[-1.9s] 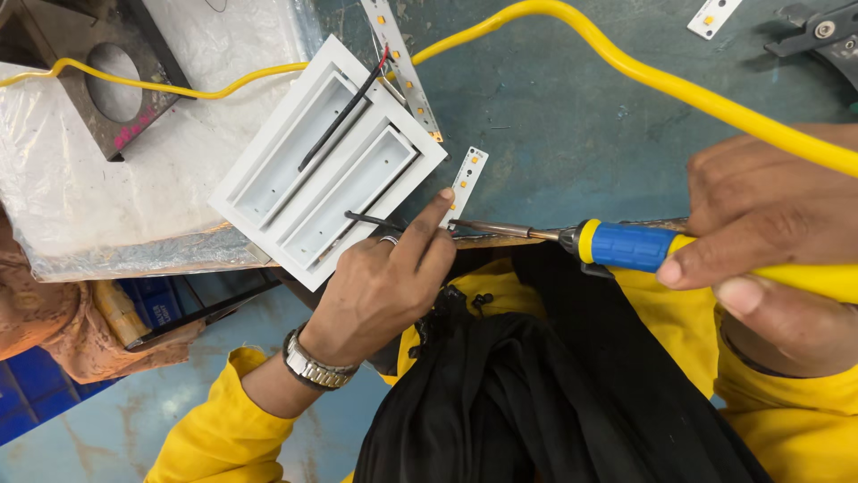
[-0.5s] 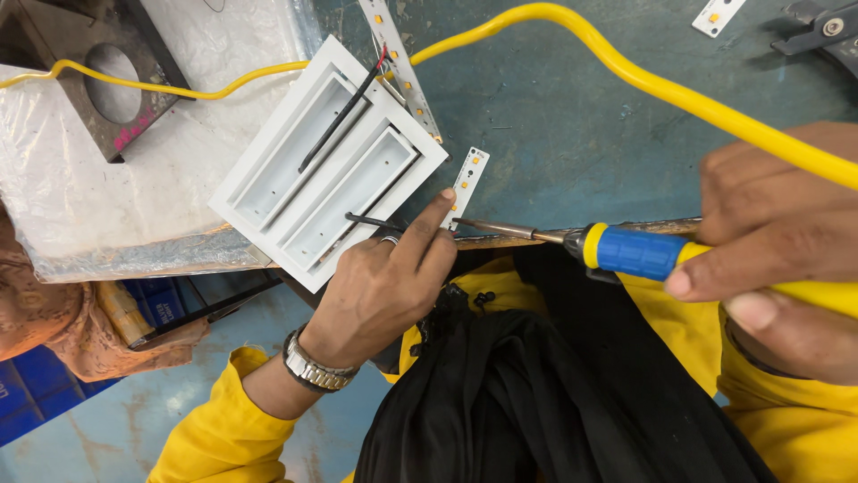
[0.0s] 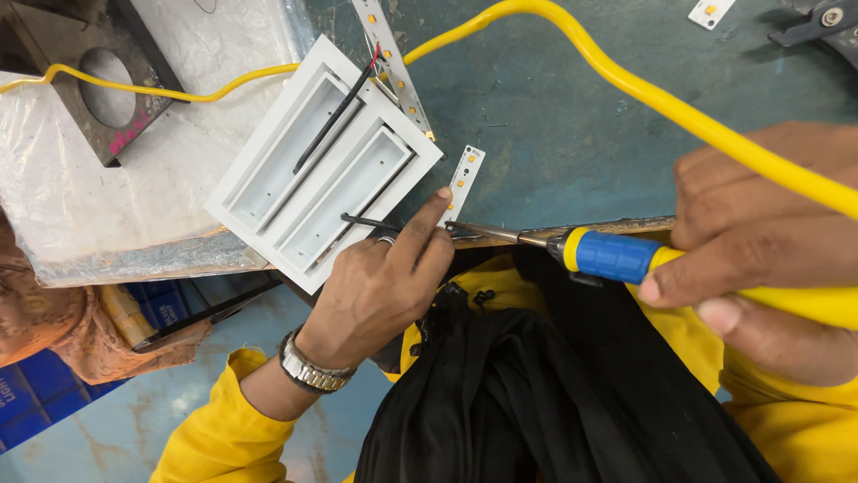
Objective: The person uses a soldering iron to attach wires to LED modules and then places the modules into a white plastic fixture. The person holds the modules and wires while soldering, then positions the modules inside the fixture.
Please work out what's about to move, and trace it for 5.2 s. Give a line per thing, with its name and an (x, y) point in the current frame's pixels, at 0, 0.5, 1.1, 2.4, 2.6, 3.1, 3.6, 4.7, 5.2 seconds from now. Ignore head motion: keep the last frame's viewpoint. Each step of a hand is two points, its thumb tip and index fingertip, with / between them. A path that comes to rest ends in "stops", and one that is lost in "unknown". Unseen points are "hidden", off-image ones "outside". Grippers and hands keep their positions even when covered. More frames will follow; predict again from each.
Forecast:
yellow and blue soldering iron: (646, 260) (656, 262) (641, 263) (632, 259) (630, 258) (645, 248) (633, 250) (538, 71) (491, 89)
white LED strip module: (460, 186) (458, 185) (458, 185) (457, 185) (456, 186) (455, 186) (456, 186) (487, 178) (468, 175)
black sleeved wire: (371, 223) (371, 221) (370, 222) (369, 223) (369, 223) (369, 222) (369, 221) (389, 204) (382, 174)
left hand: (425, 251)/(426, 242) (421, 251)/(426, 240) (421, 251)/(423, 243) (420, 251)/(425, 240) (417, 251)/(424, 237) (419, 249)/(424, 238) (420, 249)/(424, 240) (479, 215)/(467, 207) (461, 163)/(452, 154)
right hand: (702, 315)/(653, 292) (721, 307)/(667, 300) (692, 307)/(650, 290) (682, 299)/(637, 286) (675, 291)/(631, 288) (678, 283)/(641, 283) (696, 277)/(649, 278) (579, 195)/(569, 119) (484, 225)/(480, 198)

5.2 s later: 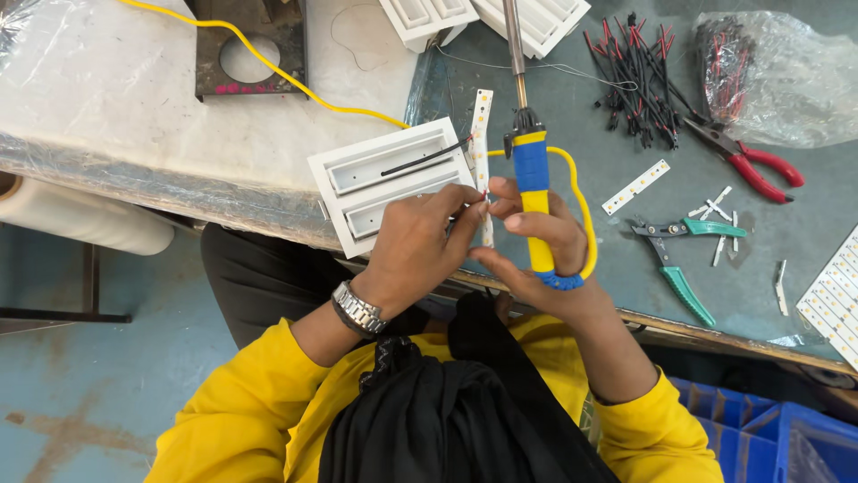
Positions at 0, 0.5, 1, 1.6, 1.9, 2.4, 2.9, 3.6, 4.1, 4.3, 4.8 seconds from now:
yellow and blue soldering iron: (531, 166) (626, 101) (561, 153) (525, 186) (522, 187) (524, 188) (635, 187) (678, 235) stops
white LED strip module: (487, 215) (510, 205) (493, 247) (478, 250) (474, 252) stops
black sleeved wire: (421, 196) (419, 209) (417, 222) stops
left hand: (481, 208)/(475, 202) (478, 223)/(476, 216) (462, 268)/(464, 261) (441, 277)/(444, 268) (442, 281)/(442, 270) (446, 277)/(442, 266) (445, 273)/(435, 270) stops
right hand: (474, 258)/(513, 215) (536, 201)/(616, 161) (512, 237)/(547, 184) (488, 255)/(504, 221) (482, 258)/(501, 224) (485, 267)/(503, 226) (675, 251)/(678, 200) (735, 228)/(710, 238) (726, 234)/(704, 237) (724, 237)/(716, 237) (728, 238)/(712, 244)

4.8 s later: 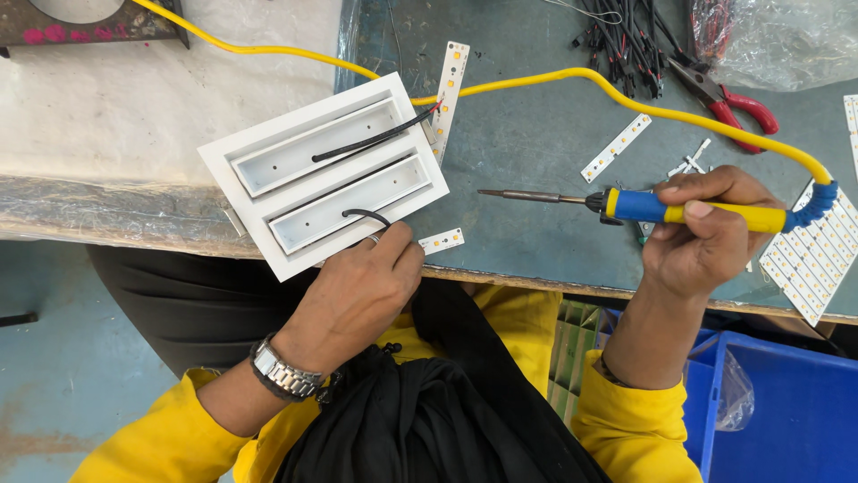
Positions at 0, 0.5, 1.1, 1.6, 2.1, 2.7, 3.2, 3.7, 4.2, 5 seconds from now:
yellow and blue soldering iron: (652, 207) (653, 201) (640, 213) (607, 237) (604, 241) (603, 244) (603, 244) (608, 241) (607, 240) (583, 234)
white LED strip module: (438, 241) (439, 242) (443, 240) (441, 244) (434, 242) (430, 254) (433, 258) (439, 246) (445, 246) (446, 231)
black sleeved wire: (373, 215) (374, 213) (378, 210) (370, 213) (361, 217) (352, 213) (353, 218) (356, 215) (360, 214) (351, 215)
left hand: (408, 271)/(400, 270) (404, 271)/(399, 270) (410, 266)/(404, 265) (397, 272)/(401, 264) (392, 272)/(397, 264) (373, 274)/(381, 250) (377, 276)/(391, 247) (384, 271)/(398, 244) (389, 269)/(406, 243) (397, 256)/(396, 249)
right hand: (710, 207)/(691, 212) (714, 199)/(688, 201) (712, 204)/(677, 213) (673, 233)/(657, 237) (677, 243)/(648, 247) (671, 240)/(651, 237) (670, 242)/(647, 240) (678, 237)/(651, 236) (674, 237)/(657, 246) (628, 227)/(637, 211)

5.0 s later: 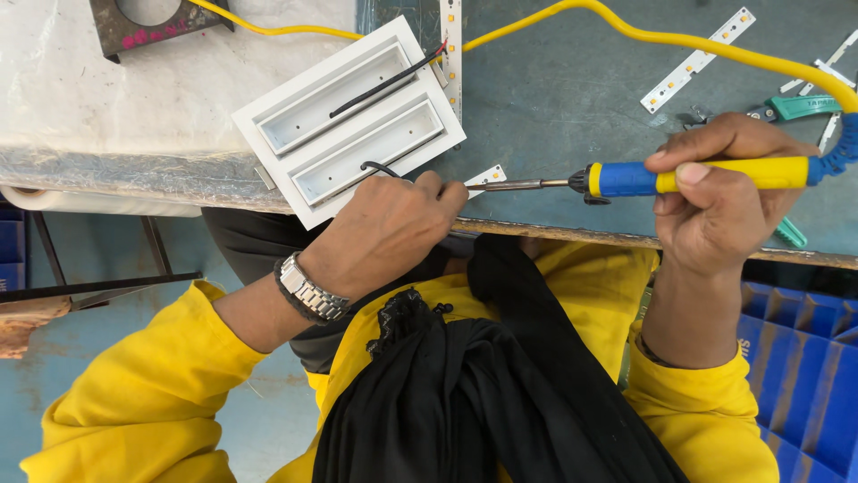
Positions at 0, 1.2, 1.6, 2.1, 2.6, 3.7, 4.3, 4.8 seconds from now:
yellow and blue soldering iron: (643, 178) (632, 186) (647, 189) (665, 182) (629, 197) (621, 217) (756, 250) (775, 172)
black sleeved wire: (386, 169) (368, 164) (366, 164) (367, 165) (398, 170) (404, 157) (406, 158) (412, 163)
left hand: (432, 209)/(431, 202) (447, 195)/(441, 192) (445, 194)/(440, 189) (442, 198)/(440, 196) (444, 210)/(438, 207) (462, 199)/(450, 192) (463, 199)/(450, 199) (448, 215)/(443, 215)
right hand: (702, 167)/(717, 145) (679, 187)/(683, 159) (699, 184)/(705, 163) (731, 177)/(730, 160) (647, 230)/(634, 201) (584, 260)/(602, 241) (756, 304)/(850, 294) outside

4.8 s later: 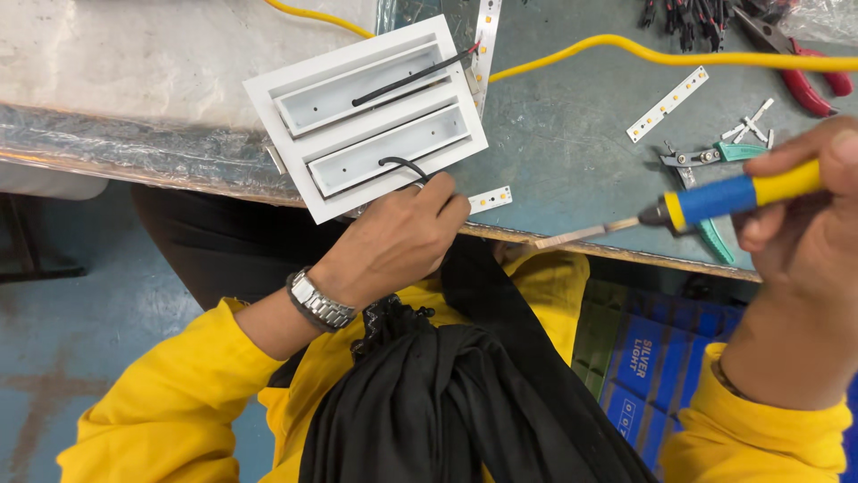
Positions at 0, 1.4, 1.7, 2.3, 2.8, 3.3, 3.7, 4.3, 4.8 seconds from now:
yellow and blue soldering iron: (717, 200) (606, 228) (603, 229) (594, 227) (591, 227) (590, 230) (593, 229) (591, 224) (597, 231)
white LED strip module: (487, 201) (452, 191) (451, 191) (448, 191) (448, 190) (447, 191) (447, 191) (446, 194) (443, 202)
black sleeved wire: (409, 165) (389, 175) (386, 174) (382, 174) (381, 173) (381, 173) (380, 173) (378, 173) (372, 175)
left hand: (441, 220)/(438, 219) (435, 227)/(415, 229) (433, 228)/(414, 230) (430, 228)/(411, 231) (430, 228)/(411, 231) (429, 229)/(410, 229) (428, 228)/(409, 230) (423, 228)/(406, 231) (404, 229)/(396, 232)
right hand: (836, 175)/(777, 210) (663, 226)/(677, 212) (657, 228)/(664, 218) (650, 229)/(658, 214) (648, 224)/(672, 200) (643, 226)/(631, 215) (649, 226)/(628, 225) (646, 223)/(643, 215) (656, 231)/(634, 229)

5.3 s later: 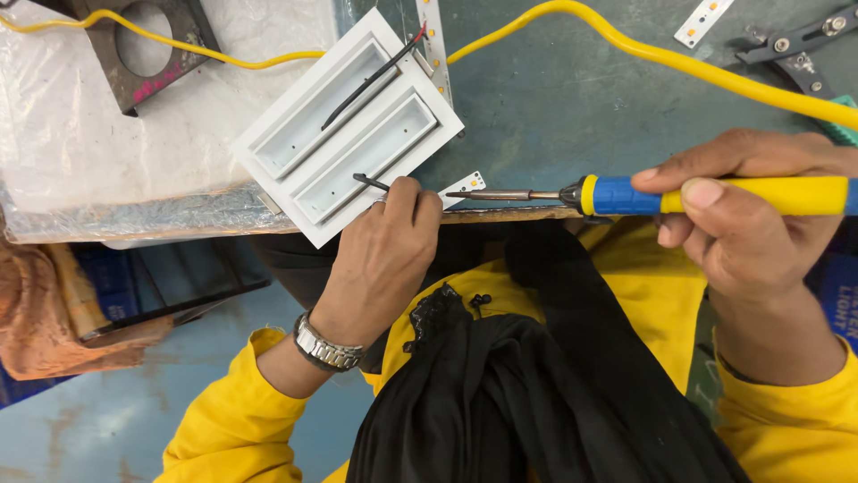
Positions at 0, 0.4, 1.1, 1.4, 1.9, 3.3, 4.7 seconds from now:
yellow and blue soldering iron: (641, 196) (635, 194) (632, 194) (640, 193) (645, 190) (633, 185) (617, 197)
right hand: (710, 180)/(673, 177) (696, 183)/(663, 177) (697, 177)/(659, 174) (717, 182)/(674, 188) (728, 177)/(682, 190) (693, 166)/(670, 170) (657, 191)/(642, 191)

